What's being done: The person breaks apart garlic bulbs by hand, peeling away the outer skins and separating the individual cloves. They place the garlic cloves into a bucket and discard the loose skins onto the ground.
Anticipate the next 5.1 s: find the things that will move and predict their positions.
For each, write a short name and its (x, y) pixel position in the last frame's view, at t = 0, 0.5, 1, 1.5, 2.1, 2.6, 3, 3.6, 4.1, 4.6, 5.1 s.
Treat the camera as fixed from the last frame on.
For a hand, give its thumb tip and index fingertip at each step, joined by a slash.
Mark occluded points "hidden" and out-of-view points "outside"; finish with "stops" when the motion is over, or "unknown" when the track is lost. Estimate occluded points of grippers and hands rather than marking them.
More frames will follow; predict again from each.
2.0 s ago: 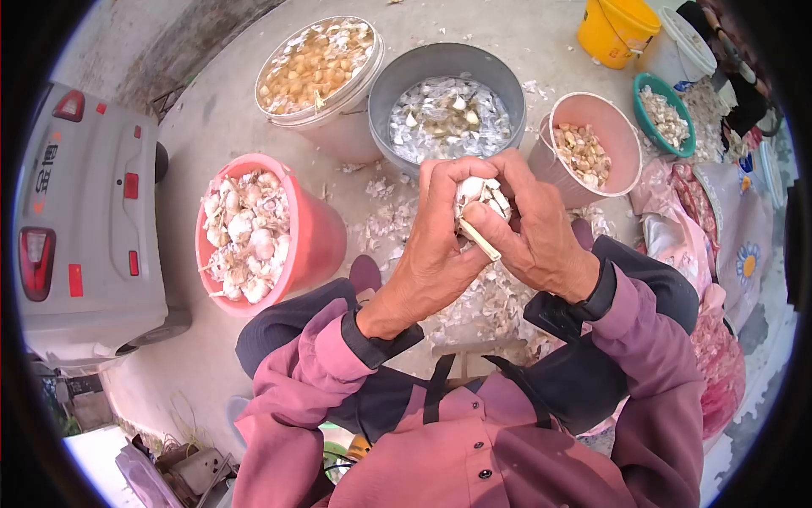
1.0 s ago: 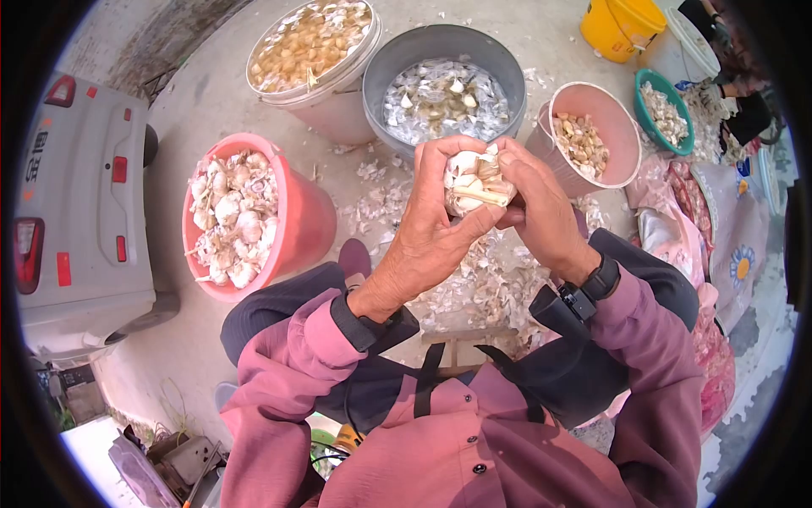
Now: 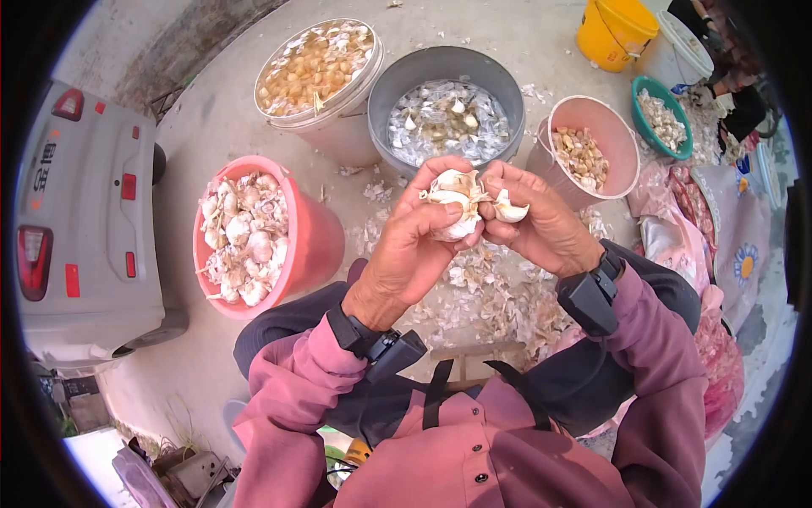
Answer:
white garlic bulb with long stem: (454, 203) (465, 237) (472, 225) (457, 242) (484, 247) (467, 215) (472, 195) (469, 193) (472, 205) (462, 191) (451, 181)
white garlic clove: (509, 208) (501, 188) (489, 191) hidden hidden hidden hidden hidden hidden hidden hidden
left hand: (459, 207)/(463, 162) (504, 218)/(496, 234) (487, 226)/(483, 242) (466, 201)/(473, 220) (495, 214)/(487, 221) (481, 193)/(468, 180) (488, 212)/(460, 163) (469, 218)/(473, 164) (493, 225)/(485, 179) (481, 205)/(476, 164) (466, 185)/(460, 148)
right hand: (502, 183)/(496, 189) (494, 162)/(494, 165) (473, 193)/(477, 192) (593, 93)/(596, 86) (493, 191)/(455, 207) (462, 215)/(464, 208) (488, 191)/(485, 172) (491, 196)/(484, 187) (506, 195)/(492, 210) (507, 169)/(510, 176) (494, 202)/(499, 202)

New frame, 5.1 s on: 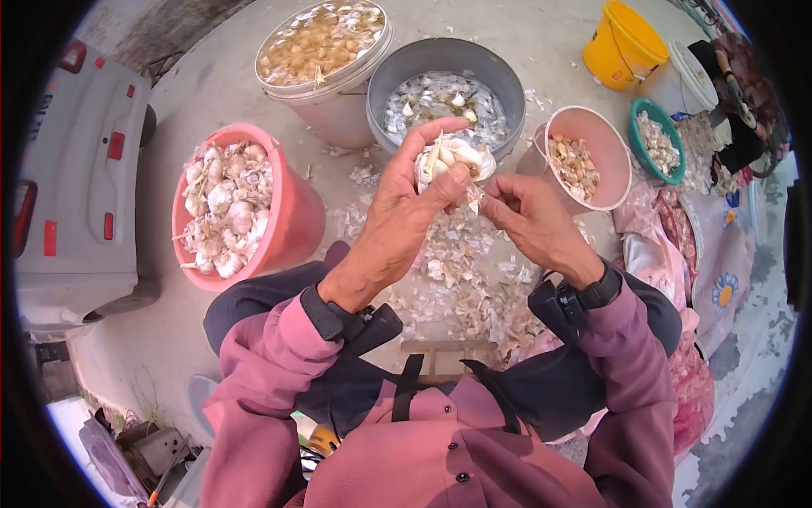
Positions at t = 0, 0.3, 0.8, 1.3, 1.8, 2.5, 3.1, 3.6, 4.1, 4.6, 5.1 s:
white garlic bulb with long stem: (453, 164) (459, 176) (467, 207) (454, 189) (473, 204) (459, 183) (469, 202) (461, 207) (457, 202) (458, 204) (425, 185)
handful of garlic cloves: hidden hidden hidden (515, 210) (507, 216) (509, 210) (511, 205) (507, 207) (502, 203) (491, 206) (502, 196)
left hand: (469, 169)/(465, 132) (470, 190)/(474, 148) (498, 228)/(483, 188) (482, 210)/(473, 162) (498, 222)/(489, 185) (459, 210)/(467, 141) (490, 223)/(481, 175) (482, 219)/(477, 180) (458, 211)/(465, 156) (461, 216)/(475, 168) (443, 190)/(435, 152)
right hand: (489, 194)/(494, 195) (526, 143)/(515, 159) (490, 192)/(479, 212) (508, 178)/(495, 198) (500, 172)/(482, 209) (517, 159)/(506, 169) (470, 204)/(490, 185) (481, 197)/(476, 194) (468, 191)/(462, 188) (465, 199)/(468, 206) (495, 165)/(475, 174)

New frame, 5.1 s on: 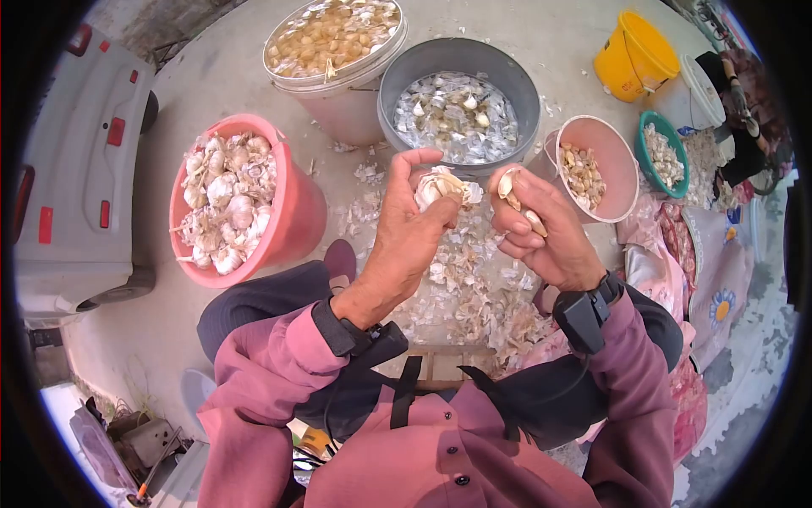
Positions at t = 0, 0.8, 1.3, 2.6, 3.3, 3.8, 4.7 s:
white garlic bulb with long stem: (443, 192) (445, 198) (470, 203) (502, 211) (480, 182) (496, 209) (492, 209)
handful of garlic cloves: (523, 208) hidden hidden (549, 206) (554, 198) (623, 176) (545, 201)
left hand: (462, 198)/(455, 158) (465, 197)/(457, 166) (489, 218)/(481, 191) (495, 191)/(512, 162) (464, 162)/(479, 128) (498, 209)/(493, 180) (504, 221)/(497, 182)
right hand: (518, 176)/(497, 184) (498, 74)/(516, 72) (496, 170)/(483, 193) (521, 179)/(503, 190) (551, 164)/(527, 177) (621, 147)/(607, 156) (516, 181)/(509, 196)

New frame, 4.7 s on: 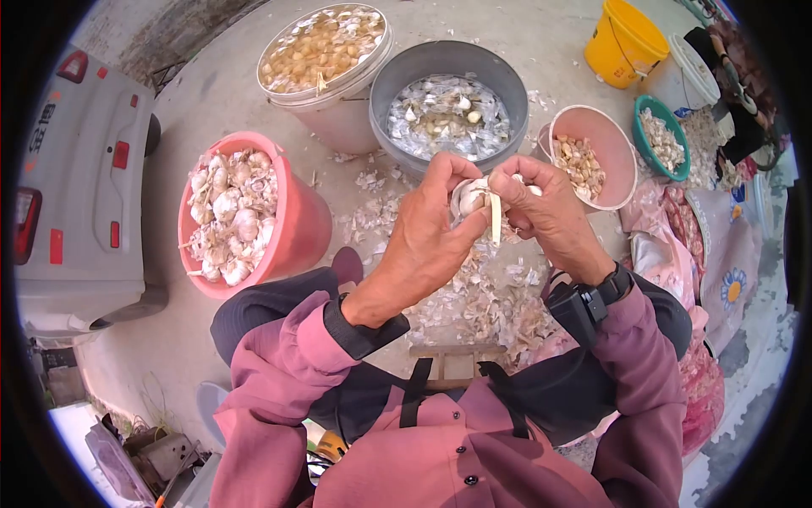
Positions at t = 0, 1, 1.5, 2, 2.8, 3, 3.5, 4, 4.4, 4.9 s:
white garlic bulb with long stem: (476, 202) (480, 198) (461, 182) (463, 191) (476, 194) (479, 195) (480, 197) (469, 195) (489, 174) (454, 107)
handful of garlic cloves: (528, 189) (518, 221) (528, 193) (534, 203) (551, 196) (544, 194) (523, 203) (541, 199) hidden hidden
left hand: (489, 212)/(479, 175) (493, 215)/(484, 186) (477, 186)/(469, 156) (484, 208)/(486, 168) (478, 211)/(472, 176) (484, 214)/(491, 183) (474, 221)/(483, 164) (472, 205)/(481, 176) (484, 203)/(466, 174) (486, 164)/(457, 146)
right hand: (496, 171)/(493, 188) (510, 181)/(493, 202) (530, 159)/(503, 168) (539, 157)/(523, 178) (512, 183)/(508, 199) (509, 187)/(501, 195) (483, 197)/(481, 200) (497, 183)/(493, 195) (505, 168)/(482, 182) (516, 144)/(489, 151)

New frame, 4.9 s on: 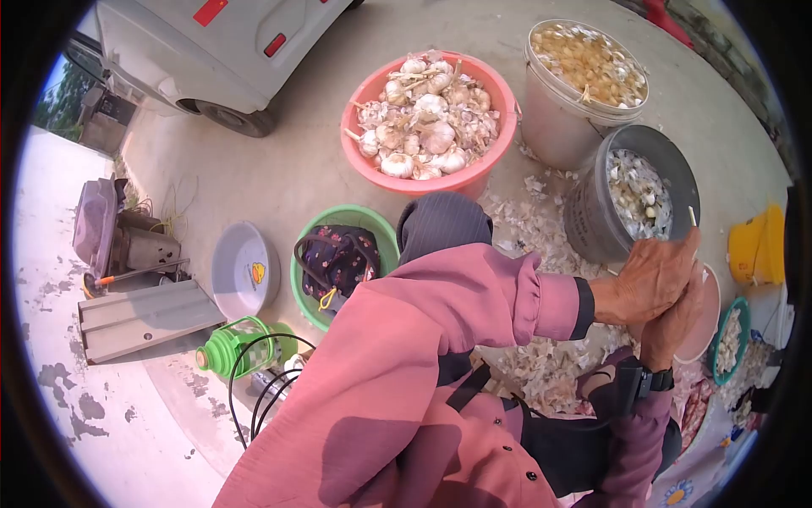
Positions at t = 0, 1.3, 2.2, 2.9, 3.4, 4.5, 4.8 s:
handful of garlic cloves: hidden (689, 313) (628, 326) (626, 301) (632, 295) (658, 300) (657, 296)
small yellowish garlic clove: hidden hidden hidden (631, 291) (659, 253) (643, 279) (653, 271)
left hand: (689, 272)/(684, 247) (639, 331)/(632, 318) (660, 266)/(659, 268) (628, 298)/(636, 288) (661, 255)/(656, 247) (644, 281)/(642, 273) (656, 271)/(651, 268)
right hand: (699, 272)/(682, 261) (713, 300)/(699, 272) (660, 300)/(623, 290) (657, 264)/(623, 247) (662, 270)/(629, 261) (659, 277)/(648, 278) (664, 280)/(652, 268)

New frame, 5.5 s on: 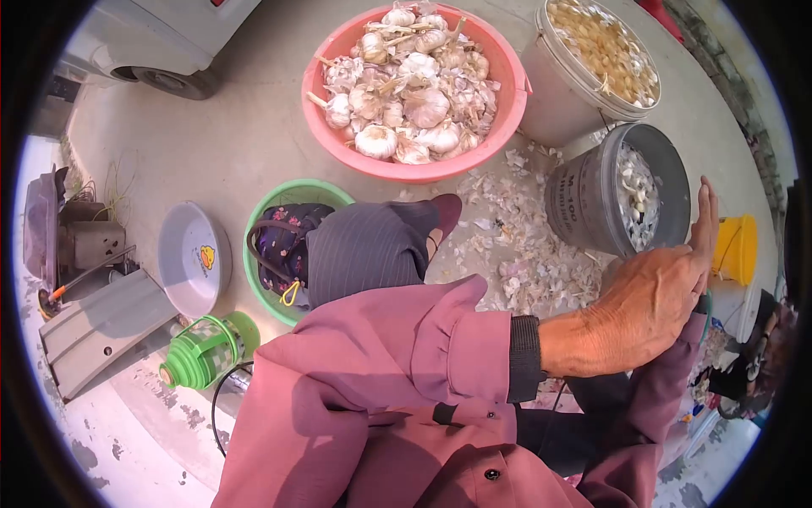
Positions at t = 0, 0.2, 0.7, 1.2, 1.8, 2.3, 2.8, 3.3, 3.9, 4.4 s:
purplish garlic bulb: (426, 107) (426, 107) (426, 107) (426, 107) (421, 107) (513, 142) (628, 300) (636, 282) (630, 288) (627, 293)
left hand: (688, 291)/(682, 282) (649, 365)/(673, 341) (584, 434)/(592, 417) (578, 420)/(595, 396) (678, 312)/(677, 295) (694, 232)/(714, 187) (639, 343)/(650, 306) (648, 318)/(662, 277) (641, 317)/(660, 282) (639, 327)/(654, 291)
right hand: (690, 203)/(695, 175) (629, 144)/(618, 137) (523, 259)/(532, 244) (519, 297)/(525, 289) (419, 115)/(417, 96) (536, 126)/(534, 133) (668, 302)/(663, 299) (668, 300)/(665, 298) (656, 306)/(658, 301) (659, 309)/(656, 301)

